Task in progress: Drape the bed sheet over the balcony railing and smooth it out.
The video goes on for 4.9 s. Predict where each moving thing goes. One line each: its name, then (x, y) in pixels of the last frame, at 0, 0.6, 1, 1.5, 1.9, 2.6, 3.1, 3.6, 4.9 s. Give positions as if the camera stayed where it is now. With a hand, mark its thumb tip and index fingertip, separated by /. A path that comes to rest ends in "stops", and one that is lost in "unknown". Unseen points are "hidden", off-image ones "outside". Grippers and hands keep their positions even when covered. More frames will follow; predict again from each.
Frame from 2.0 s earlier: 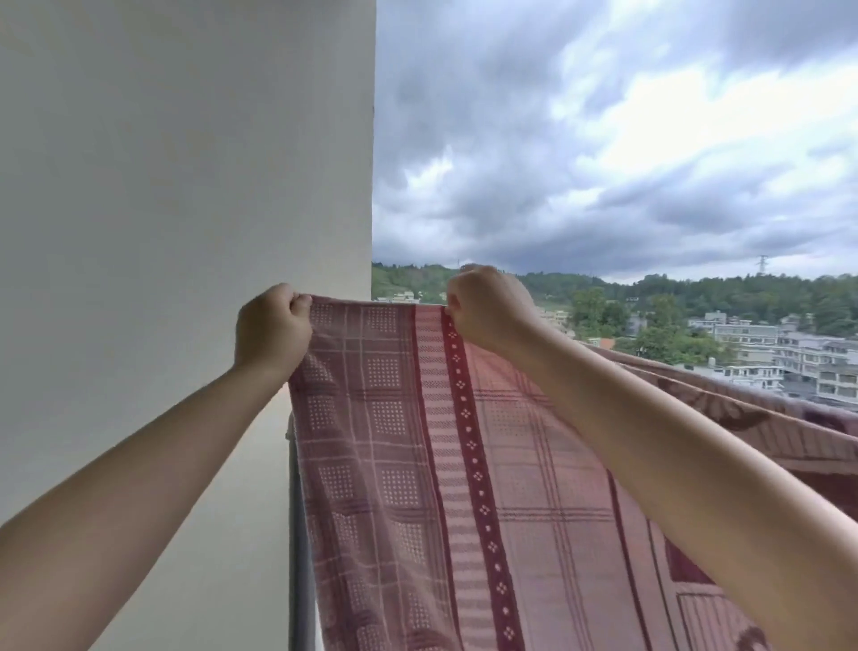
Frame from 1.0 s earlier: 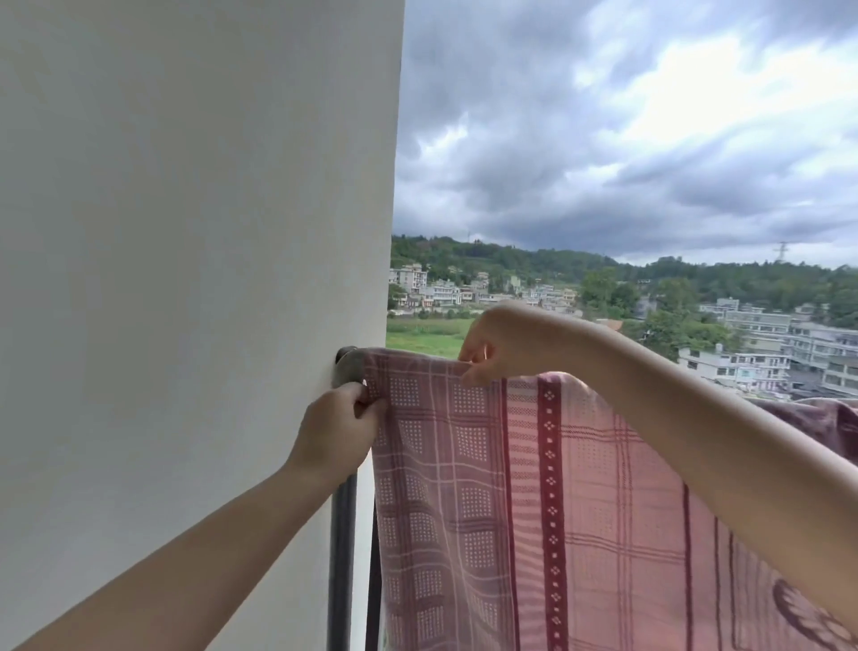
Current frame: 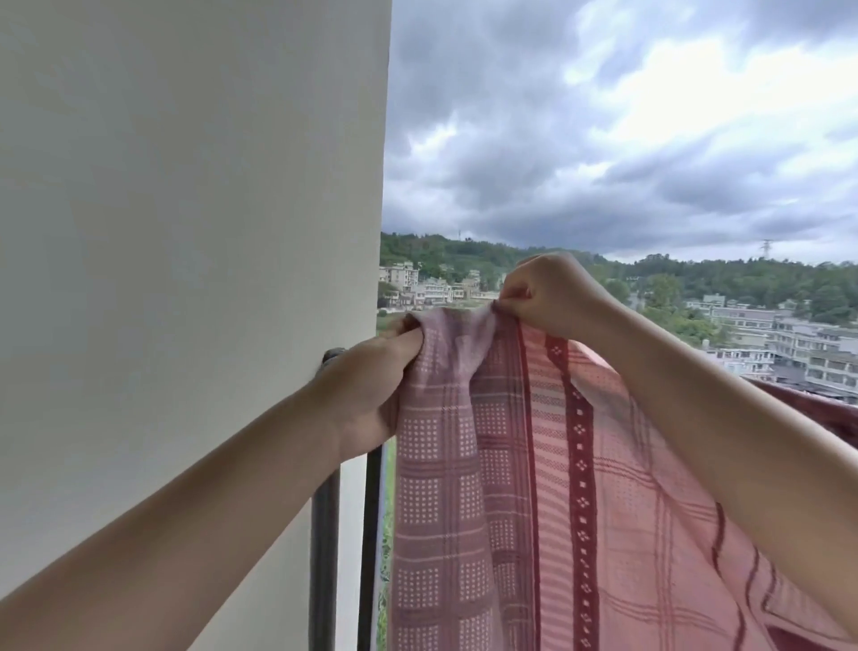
pink patterned bed sheet: (590, 497) (530, 441) (555, 529) outside (597, 592) outside outside outside hidden
left hand: (448, 331)/(473, 326) (319, 258)/(325, 257) (338, 372)/(336, 384) (379, 371)/(387, 364) (359, 353)/(355, 358) outside unknown
right hand: (493, 295)/(498, 305) (485, 275)/(487, 287) (455, 357)/(466, 363) (498, 368)/(512, 373) (483, 345)/(486, 357) outside unknown

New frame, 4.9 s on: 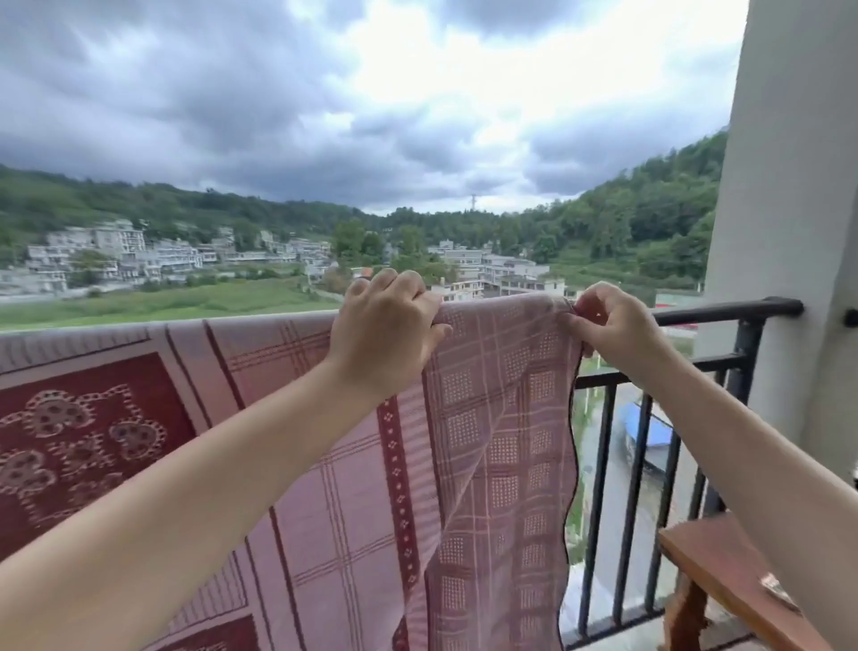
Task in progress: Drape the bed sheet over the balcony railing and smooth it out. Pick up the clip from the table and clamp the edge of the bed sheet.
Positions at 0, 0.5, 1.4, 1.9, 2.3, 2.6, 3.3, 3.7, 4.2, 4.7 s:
pink patterned bed sheet: (308, 477) (446, 438) (479, 627) (437, 527) (424, 538) (517, 611) stops
left hand: (437, 331)/(422, 312) (467, 233)/(456, 249) (490, 315)/(491, 331) (483, 349)/(496, 330) (515, 387)/(517, 340) (709, 539)/(691, 526) outside outside outside outside
right hand: (553, 316)/(570, 319) (579, 252)/(595, 252) (596, 292)/(587, 310) (598, 326)/(584, 334) (586, 367)/(568, 335) (749, 532)/(733, 491) outside outside outside outside

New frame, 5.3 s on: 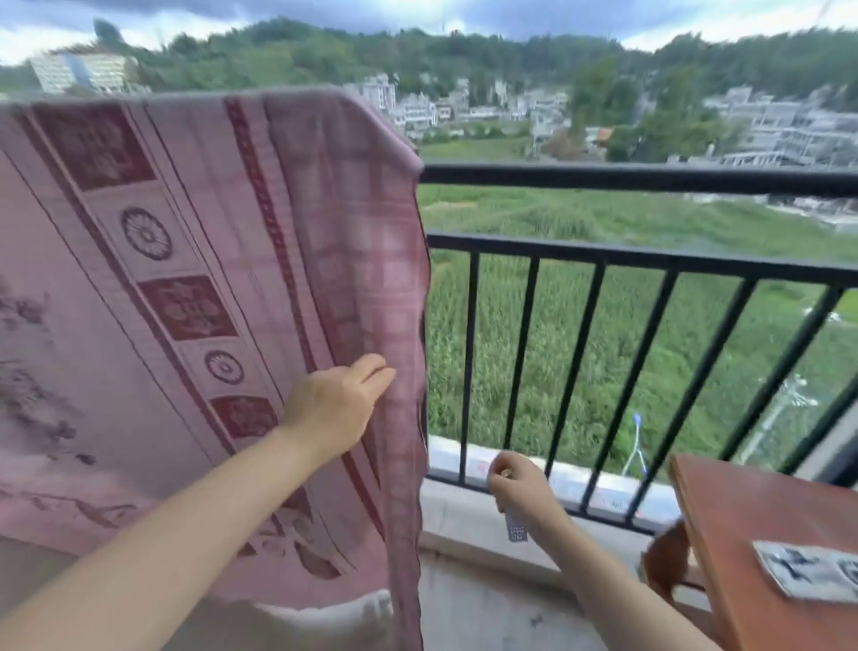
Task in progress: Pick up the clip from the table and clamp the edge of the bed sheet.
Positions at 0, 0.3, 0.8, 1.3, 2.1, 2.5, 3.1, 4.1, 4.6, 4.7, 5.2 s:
pink patterned bed sheet: (201, 336) (201, 336) (228, 282) (265, 285) (271, 294) (277, 285) (281, 274) (288, 273) (274, 291) stops
white plastic clip: (457, 409) (357, 310) hidden hidden (372, 243) hidden hidden hidden (428, 335) (444, 350) (457, 361)
white plastic clip: (516, 523) (461, 464) (444, 364) (461, 357) (491, 346) (471, 304) (457, 291) (429, 303) (421, 290) stops
left hand: (359, 397)/(380, 387) (393, 310)/(452, 297) (340, 349)/(338, 347) (407, 324)/(410, 335) (392, 272)/(396, 285) (424, 258)/(425, 270) (446, 288)/(439, 280) (444, 274)/(441, 281) (439, 320)/(454, 303) (455, 339)/(456, 308) (464, 342)/(453, 330)
right hand: (492, 481)/(490, 484) (434, 419)/(426, 421) (407, 330)/(409, 321) (454, 249)/(450, 258) (477, 301)/(474, 325) (486, 265)/(472, 288) (462, 303)/(464, 274) (443, 308)/(458, 318) (478, 340)/(471, 331) (479, 349)/(472, 342) (514, 355)/(512, 347)

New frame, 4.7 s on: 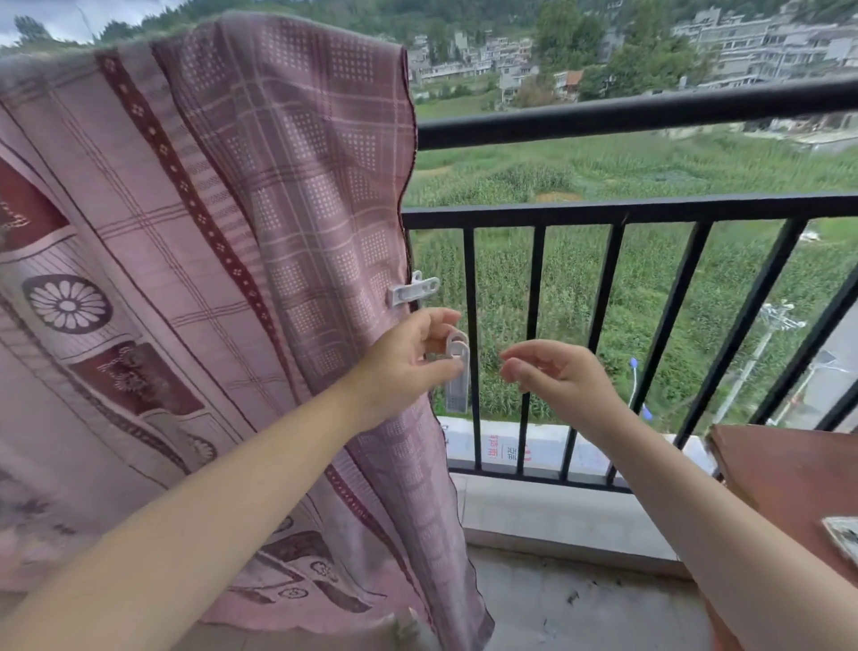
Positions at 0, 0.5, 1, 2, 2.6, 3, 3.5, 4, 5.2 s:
pink patterned bed sheet: (208, 336) (208, 336) (208, 336) (278, 365) (205, 314) (220, 329) (272, 325) (294, 322) (288, 313)
white plastic clip: (457, 372) (485, 377) (544, 388) (551, 441) (419, 445) (457, 457) (514, 475) (508, 454) (456, 447)
left hand: (471, 359)/(467, 317) (481, 356)/(464, 340) (527, 400)/(522, 373) (438, 465)/(445, 454) (394, 439)/(392, 462) (412, 429)/(405, 447) (433, 412)/(436, 414) (436, 411)/(440, 422) (439, 420)/(443, 426)
right hand: (502, 364)/(490, 355) (551, 368)/(550, 362) (539, 403)/(529, 369) (538, 424)/(537, 446) (406, 461)/(402, 458) (440, 450)/(450, 463) (488, 445)/(481, 435) (498, 446)/(500, 431) (465, 464)/(465, 445)

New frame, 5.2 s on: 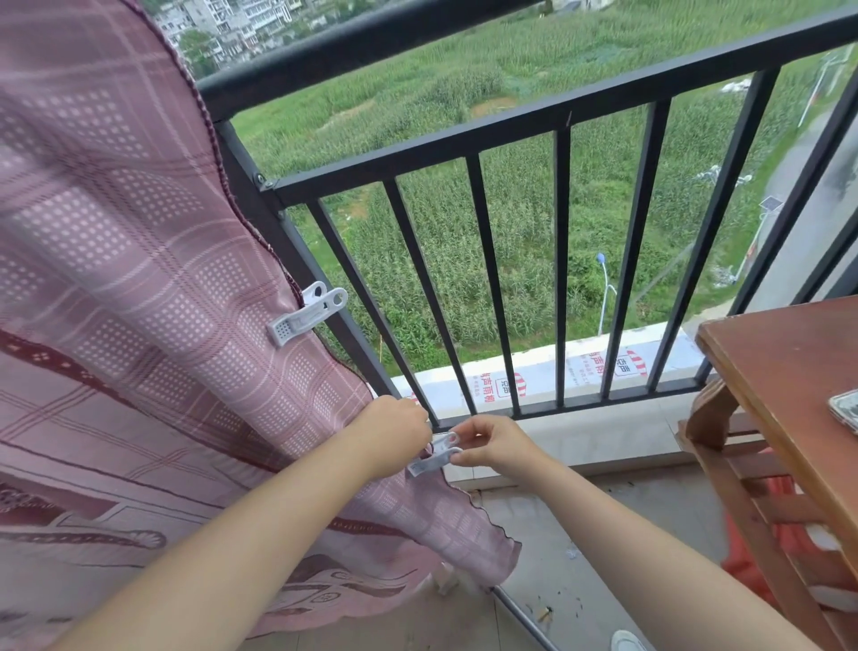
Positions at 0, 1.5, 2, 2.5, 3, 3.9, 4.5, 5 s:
pink patterned bed sheet: (168, 369) hidden hidden hidden (193, 303) stops
white plastic clip: (434, 456) hidden hidden hidden outside hidden hidden hidden

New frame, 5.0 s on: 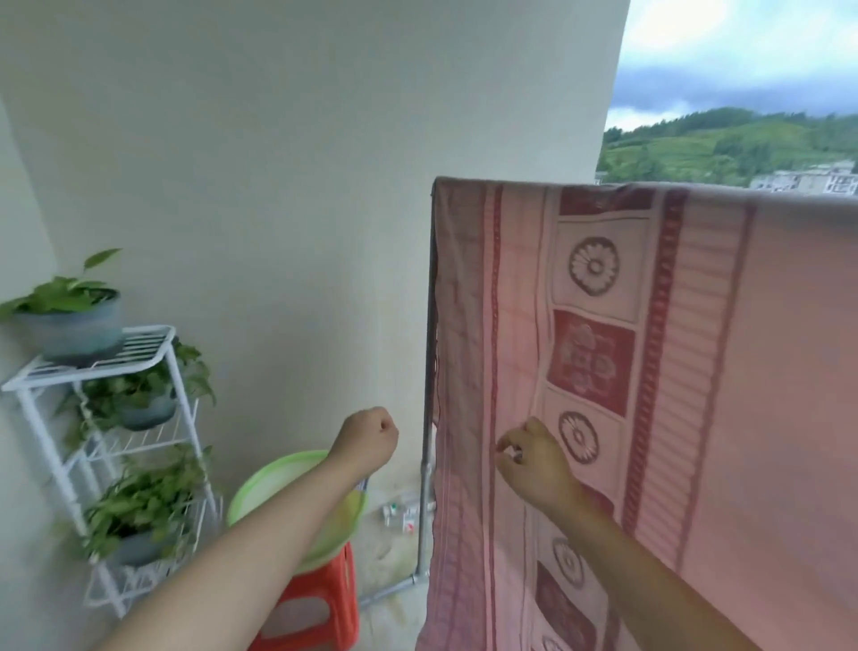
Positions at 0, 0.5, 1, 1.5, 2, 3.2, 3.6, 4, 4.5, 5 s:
pink patterned bed sheet: (657, 409) (657, 409) (531, 302) (513, 294) (492, 284) (483, 291) (488, 291) (467, 276) (463, 276) (460, 278)
white plastic clip: (363, 482) (368, 377) (400, 345) (426, 318) (444, 304) hidden (418, 325) hidden hidden hidden
white plastic clip: (516, 454) (452, 352) (467, 349) hidden hidden hidden (435, 314) (425, 286) (424, 255) (410, 235)
left hand: (382, 424)/(389, 435) (397, 340)/(401, 344) (445, 320)/(452, 319) (439, 286)/(446, 287) (451, 278)/(444, 276) (430, 290)/(426, 285) (426, 285)/(427, 287) (424, 280)/(421, 278) (424, 274)/(420, 277) (418, 268)/(424, 271)
right hand: (499, 450)/(499, 452) (448, 348)/(447, 354) (459, 343)/(461, 342) (424, 307)/(442, 320) (444, 292)/(440, 304) (432, 313)/(434, 300) (425, 310)/(437, 299) (418, 284)/(422, 273) (423, 245)/(417, 242) (409, 233)/(409, 220)

